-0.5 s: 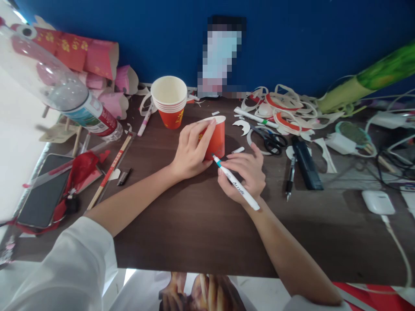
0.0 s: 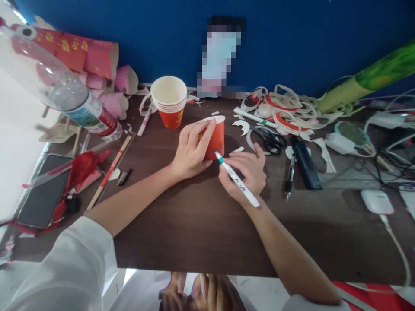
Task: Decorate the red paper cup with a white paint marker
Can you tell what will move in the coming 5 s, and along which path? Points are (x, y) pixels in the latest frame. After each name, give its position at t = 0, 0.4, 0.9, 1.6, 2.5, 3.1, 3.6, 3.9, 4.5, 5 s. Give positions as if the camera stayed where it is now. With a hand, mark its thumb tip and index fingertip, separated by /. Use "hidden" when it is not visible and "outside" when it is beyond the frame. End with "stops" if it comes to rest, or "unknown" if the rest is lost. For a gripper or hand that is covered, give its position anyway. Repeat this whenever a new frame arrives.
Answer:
red paper cup: (215, 139) (214, 138) (213, 136) (214, 141) (214, 141) (231, 154) (224, 146) (219, 142) stops
white paint marker with teal band: (237, 180) (241, 179) (247, 178) (237, 181) (251, 178) (264, 155) (262, 168) (261, 176) (255, 177) (258, 176)
left hand: (216, 153)/(215, 122) (215, 155)/(215, 121) (219, 154)/(210, 118) (219, 158)/(220, 129) (218, 157)/(220, 129) (224, 173)/(227, 137) (221, 164)/(216, 123) (219, 157)/(212, 120) stops
right hand: (223, 164)/(223, 163) (227, 163)/(228, 162) (232, 162)/(235, 160) (221, 165)/(221, 166) (238, 163)/(236, 155) (239, 153)/(255, 135) unknown

